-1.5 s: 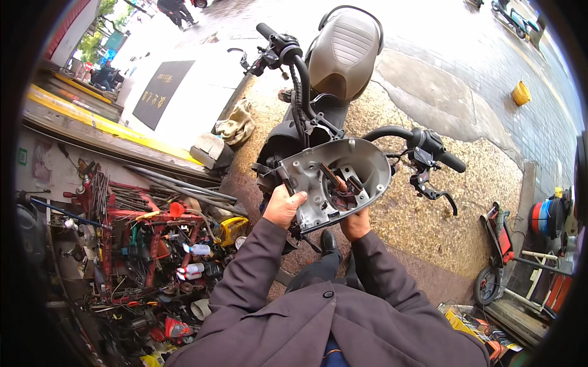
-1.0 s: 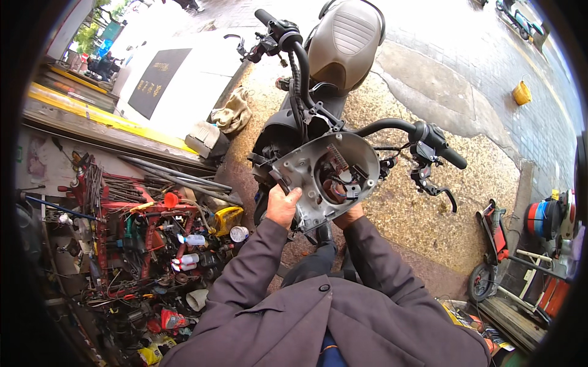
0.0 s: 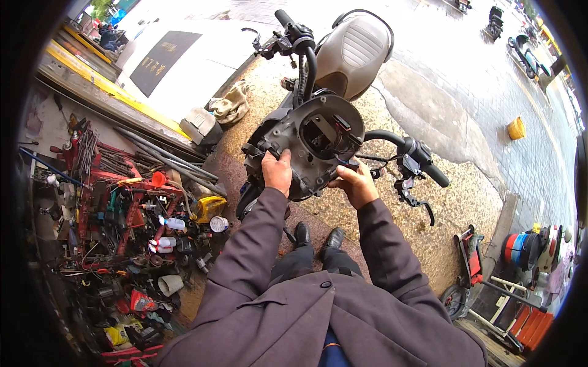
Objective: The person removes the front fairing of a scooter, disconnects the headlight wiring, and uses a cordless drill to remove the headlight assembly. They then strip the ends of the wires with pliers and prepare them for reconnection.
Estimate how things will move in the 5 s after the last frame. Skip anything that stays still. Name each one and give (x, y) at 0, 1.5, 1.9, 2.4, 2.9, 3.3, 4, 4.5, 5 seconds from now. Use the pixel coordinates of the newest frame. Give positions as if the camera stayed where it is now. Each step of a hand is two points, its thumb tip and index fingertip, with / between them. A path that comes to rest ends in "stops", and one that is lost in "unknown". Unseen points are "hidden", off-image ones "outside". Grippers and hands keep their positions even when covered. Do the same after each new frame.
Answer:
dark plastic fairing cover: (314, 147) (308, 143) (308, 140) (305, 142) (306, 142) (309, 143) (336, 163) (345, 185) (351, 207)
wiring harness with multi-pin plug: (344, 156) (342, 153) (339, 146) (336, 150) (340, 148) (345, 149) (367, 152) (380, 179) (377, 195)
left hand: (288, 150)/(284, 141) (285, 144)/(283, 135) (283, 144)/(279, 139) (285, 146)/(282, 146) (289, 151)/(286, 151) (290, 151)/(287, 148) (301, 161)/(297, 159) (313, 175)/(308, 179) (331, 198)/(329, 193)
right hand: (337, 168)/(335, 154) (336, 182)/(340, 173) (347, 149)/(356, 123) (339, 150)/(351, 119) (332, 157)/(346, 119) (335, 163)/(349, 122) (361, 168)/(374, 142) (368, 190)/(382, 171) (373, 213)/(388, 204)

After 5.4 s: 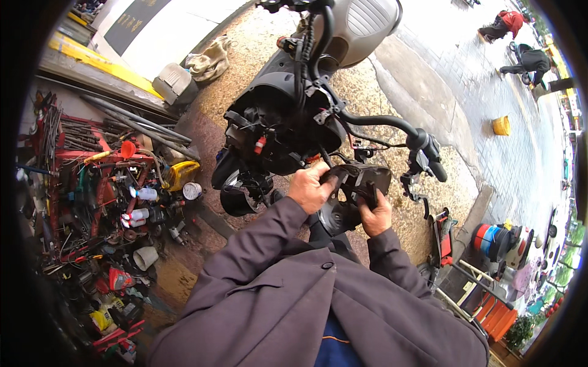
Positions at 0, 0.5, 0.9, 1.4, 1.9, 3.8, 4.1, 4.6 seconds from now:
dark plastic fairing cover: (353, 195) (365, 201) (355, 207) (350, 210) (348, 205) (233, 161) (237, 165) (249, 173)
wiring harness with multi-pin plug: (369, 191) (365, 194) (357, 189) (353, 194) (349, 182) (360, 205) stops
left hand: (333, 179)/(335, 173) (352, 189)/(346, 190) (335, 193)/(329, 195) (332, 195)/(326, 199) (323, 192)/(323, 190) (235, 199)/(245, 185) (234, 205)/(243, 196) (233, 208)/(231, 200)
right hand: (359, 200)/(361, 189) (363, 208)/(374, 183) (354, 209)/(363, 189) (351, 203)/(355, 194) (345, 200)/(351, 190) (353, 102)/(350, 96) (346, 99)/(344, 98) (346, 98)/(353, 97)

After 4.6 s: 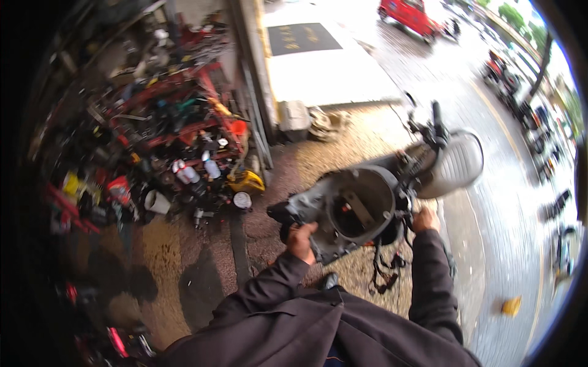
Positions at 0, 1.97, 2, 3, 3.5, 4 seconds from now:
dark plastic fairing cover: (342, 213) (394, 302) (392, 300) (368, 278) (361, 271) (364, 266)
wiring harness with multi-pin plug: (388, 280) hidden hidden (376, 275) (380, 280) (383, 286)
left hand: (312, 225)/(316, 220) (369, 262)/(369, 266) (371, 263)/(372, 267) (361, 255)/(369, 260) (339, 242)/(348, 248) (343, 248)/(343, 252)
right hand: (415, 214)/(419, 216) (415, 321)/(421, 310) (415, 319)/(421, 308) (384, 291)/(386, 283) (378, 280)/(377, 275) (388, 281)/(386, 276)

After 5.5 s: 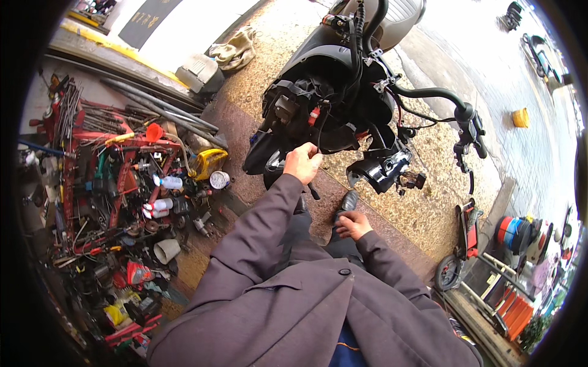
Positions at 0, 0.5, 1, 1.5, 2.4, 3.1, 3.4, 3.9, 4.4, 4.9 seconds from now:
thin black wire with white connector: hidden hidden (331, 103) (326, 102) (325, 112) (326, 113) (326, 114) (327, 111) (324, 114) (322, 121)
left hand: (318, 155)/(317, 154) (307, 141)/(307, 137) (323, 92)/(328, 94) (309, 96)/(316, 98) (316, 108)/(318, 107) (315, 109)/(317, 109) (315, 110)/(319, 109) (318, 110)/(324, 108) (316, 112)/(320, 109) (323, 107)/(331, 101)
right hand: (341, 215)/(339, 215) (324, 118)/(333, 109) (327, 111)/(334, 104) (329, 106)/(330, 103) (331, 111)/(327, 112) (329, 113)/(326, 119) (330, 116)/(332, 117) (328, 112)/(328, 110) (327, 114)/(325, 114) (325, 125)/(323, 125)

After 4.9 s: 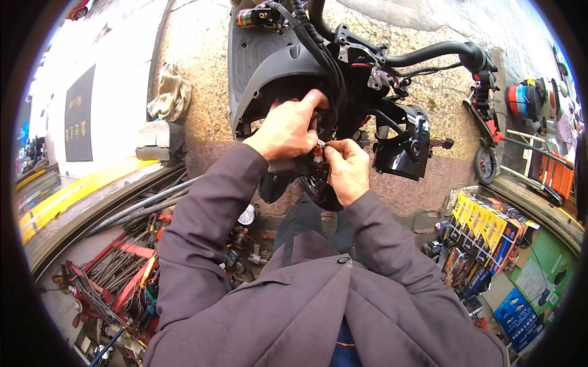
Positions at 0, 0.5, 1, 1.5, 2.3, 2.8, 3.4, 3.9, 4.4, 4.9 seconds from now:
thin black wire with white connector: (321, 144) (316, 144) (313, 146) (314, 145) (314, 147) (314, 148) (316, 150) (317, 149) (319, 151) (329, 159)
left hand: (312, 130)/(316, 115) (306, 143)/(306, 136) (304, 146)/(310, 141) (308, 147)/(310, 141) (306, 145)/(309, 141) (303, 144)/(310, 143) (307, 146)/(312, 144) (307, 147)/(309, 142) (309, 150)/(310, 144) (308, 143)/(310, 139)
right hand: (326, 146)/(324, 146) (320, 148)/(318, 148) (315, 149)/(314, 153) (320, 151)/(321, 153) (317, 152)/(316, 156) (316, 154)/(314, 157) (318, 155)/(315, 158) (319, 147)/(321, 154) (322, 151)/(324, 158) (333, 161)/(332, 162)

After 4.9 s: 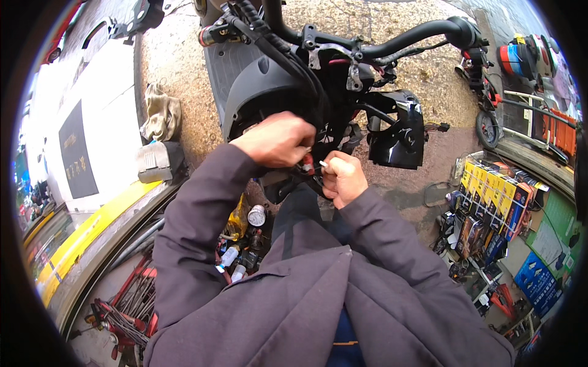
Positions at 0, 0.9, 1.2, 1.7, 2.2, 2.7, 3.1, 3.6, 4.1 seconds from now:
black round headlight assembly: hidden (342, 180) (335, 180) (340, 184) (322, 203) (317, 208) (318, 216) (309, 218) (304, 219)
thin black wire with white connector: (322, 164) (360, 228) (363, 225) (344, 247) (262, 256) (264, 265) (291, 236) (325, 198) (353, 184)
left hand: (298, 151)/(299, 147) (340, 196)/(320, 178) (330, 189)/(313, 177) (335, 182)/(330, 177) (294, 191)/(304, 193) (295, 197)/(304, 199) (303, 205)/(290, 194) (288, 207)/(288, 203) (278, 215)/(285, 209)
right hand: (327, 165)/(326, 167) (363, 231)/(357, 230) (370, 226)/(364, 225) (346, 251)/(340, 248) (340, 203)/(337, 191) (323, 205)/(321, 195) (322, 212)/(321, 204) (320, 203)/(319, 201) (356, 180)/(354, 193)

